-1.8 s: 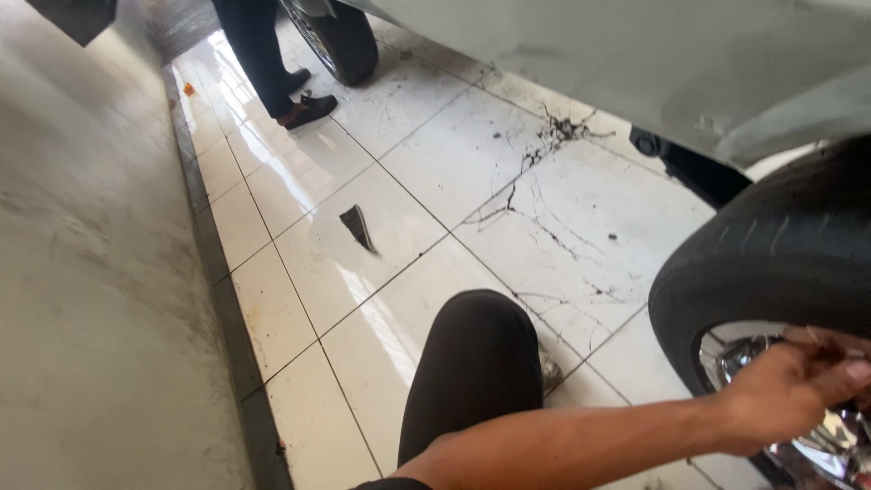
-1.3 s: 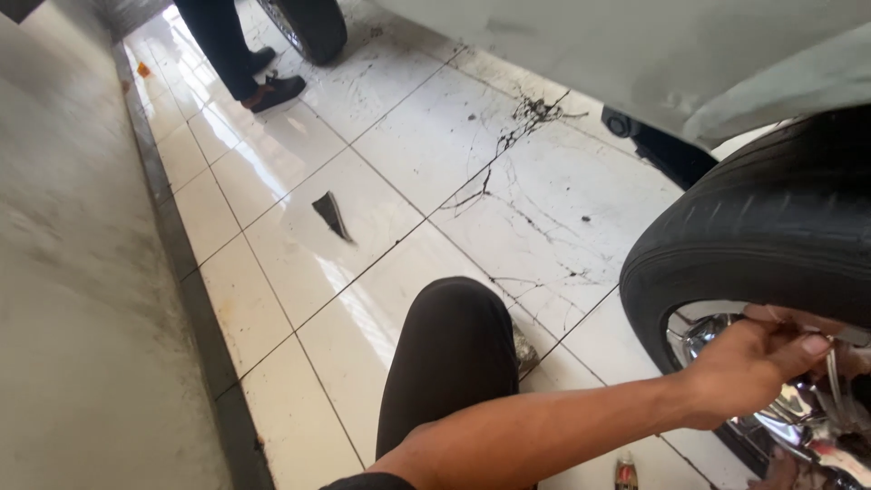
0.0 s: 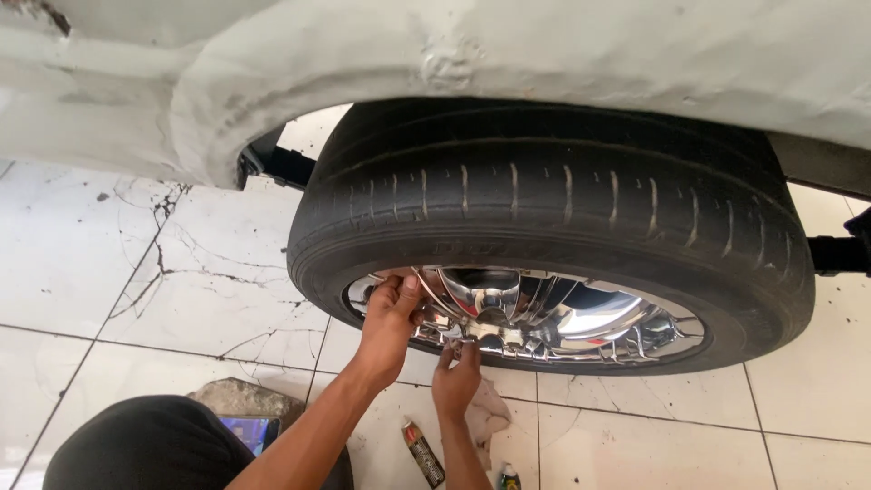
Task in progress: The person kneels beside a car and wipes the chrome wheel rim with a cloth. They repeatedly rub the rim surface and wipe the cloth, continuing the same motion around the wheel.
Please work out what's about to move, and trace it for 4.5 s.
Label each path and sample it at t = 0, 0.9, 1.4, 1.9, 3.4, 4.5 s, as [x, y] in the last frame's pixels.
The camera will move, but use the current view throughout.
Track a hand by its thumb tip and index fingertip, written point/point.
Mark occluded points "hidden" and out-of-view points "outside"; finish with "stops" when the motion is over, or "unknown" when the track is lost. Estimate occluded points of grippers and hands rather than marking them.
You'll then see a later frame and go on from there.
small dirty beige polishing cloth: [456, 350] [486, 349] [464, 347] [484, 346] [468, 352] [473, 349]
right hand: [451, 354]/[460, 341] [485, 352]/[484, 336] [467, 342]/[474, 344] [476, 338]/[485, 335] [462, 360]/[480, 331] [461, 364]/[501, 328]

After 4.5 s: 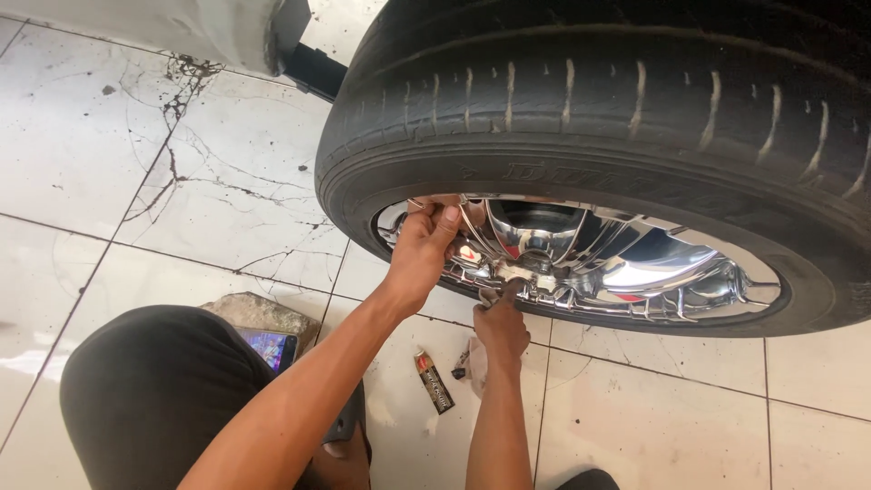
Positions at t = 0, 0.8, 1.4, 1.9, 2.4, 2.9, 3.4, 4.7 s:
small dirty beige polishing cloth: [489, 297] [486, 299] [486, 302] [449, 312] [475, 312] [487, 302] [489, 300] [504, 291]
right hand: [475, 310]/[519, 278] [475, 307]/[528, 281] [472, 307]/[524, 279] [447, 318]/[488, 283] [468, 316]/[506, 287] [477, 309]/[492, 284] [481, 304]/[488, 286] [495, 285]/[506, 290]

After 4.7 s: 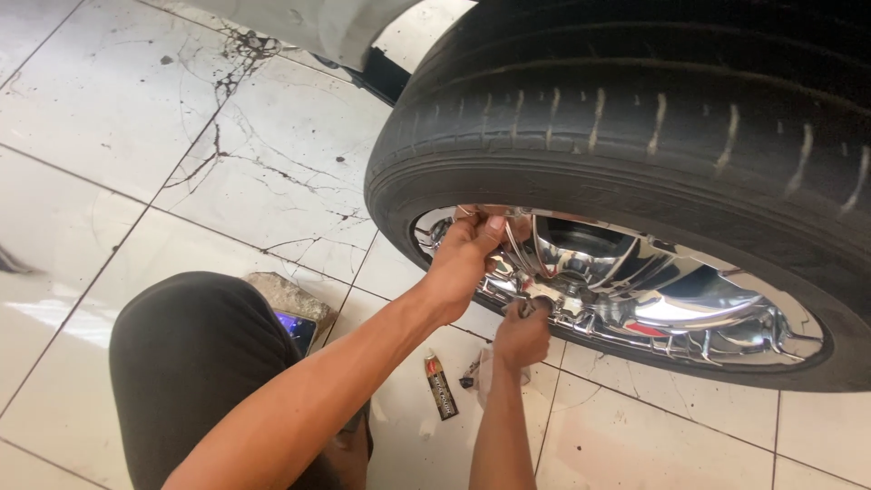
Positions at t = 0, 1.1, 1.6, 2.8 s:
small dirty beige polishing cloth: [524, 308] [509, 306] [518, 305] [501, 300]
right hand: [516, 300]/[527, 306] [502, 303]/[506, 308] [511, 301]/[514, 312] [493, 303]/[502, 303]

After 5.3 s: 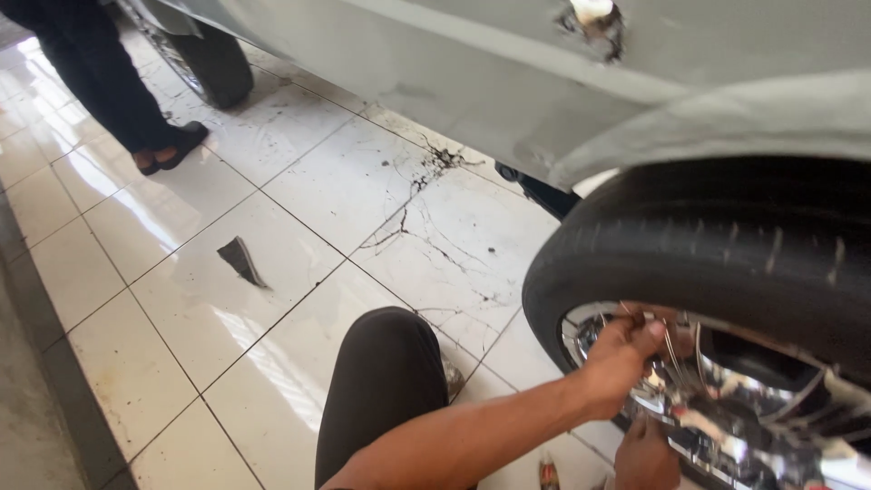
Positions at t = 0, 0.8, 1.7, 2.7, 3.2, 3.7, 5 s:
small dirty beige polishing cloth: hidden [644, 411] [704, 454] [668, 437] [654, 443] [721, 457] [704, 454]
left hand: [663, 329]/[673, 324] [652, 315]/[665, 317] [649, 303]/[659, 310] [657, 300]/[667, 309] [651, 298]/[662, 306] [653, 297]/[664, 306] [658, 305]/[669, 311]
right hand: [637, 419]/[643, 416] [629, 406]/[634, 415] [693, 454]/[709, 449] [659, 447]/[690, 427] [654, 448]/[664, 444] [720, 445]/[723, 452] [712, 438]/[727, 480]

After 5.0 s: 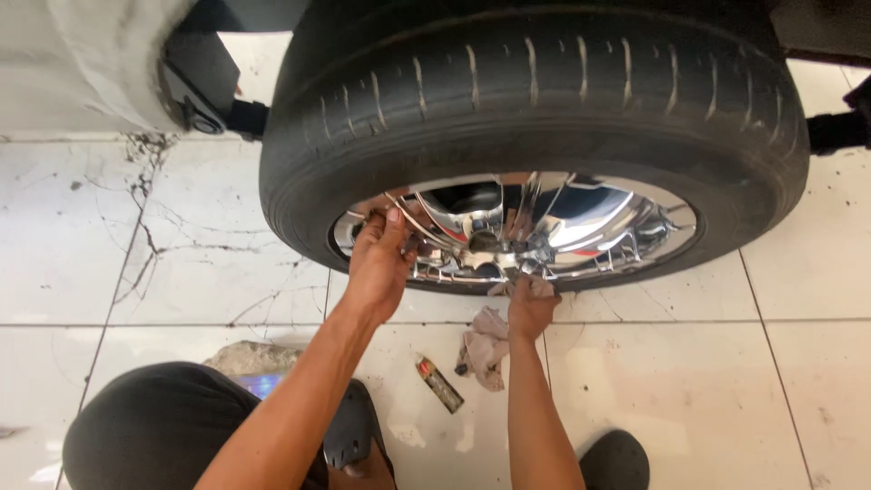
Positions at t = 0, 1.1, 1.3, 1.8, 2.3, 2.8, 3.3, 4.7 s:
small dirty beige polishing cloth: [525, 284] [532, 283] [534, 283] [534, 285] [525, 312] [562, 302] [570, 277] [623, 258]
right hand: [523, 270]/[547, 292] [531, 268]/[553, 293] [531, 267]/[553, 294] [532, 271]/[552, 296] [526, 301]/[525, 298] [568, 291]/[572, 292] [550, 268]/[582, 284] [609, 265]/[636, 274]

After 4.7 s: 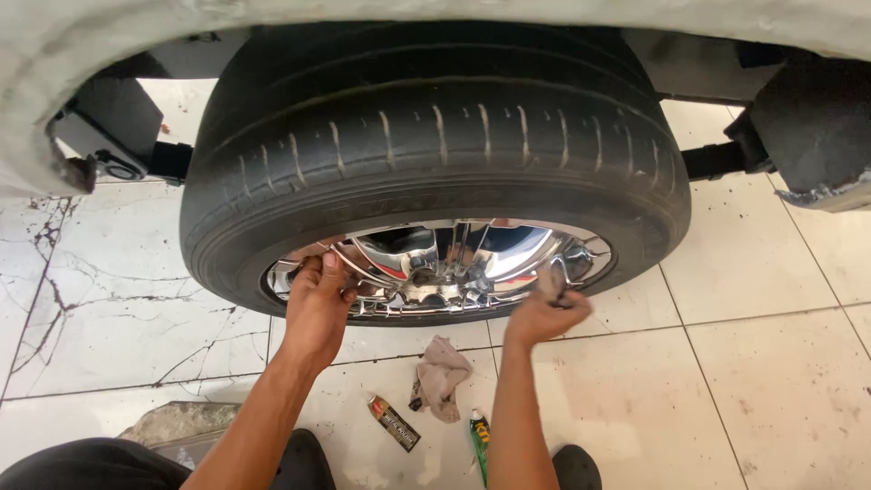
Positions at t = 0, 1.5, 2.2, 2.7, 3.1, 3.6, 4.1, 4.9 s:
small dirty beige polishing cloth: [551, 280] [520, 309] [531, 312] [397, 331] [466, 322] [406, 330] [410, 328] [464, 335]
right hand: [540, 288]/[564, 294] [507, 308]/[507, 315] [524, 304]/[520, 309] [394, 325]/[388, 334] [465, 309]/[454, 318] [404, 323]/[400, 332] [401, 320]/[393, 329] [452, 321]/[445, 326]

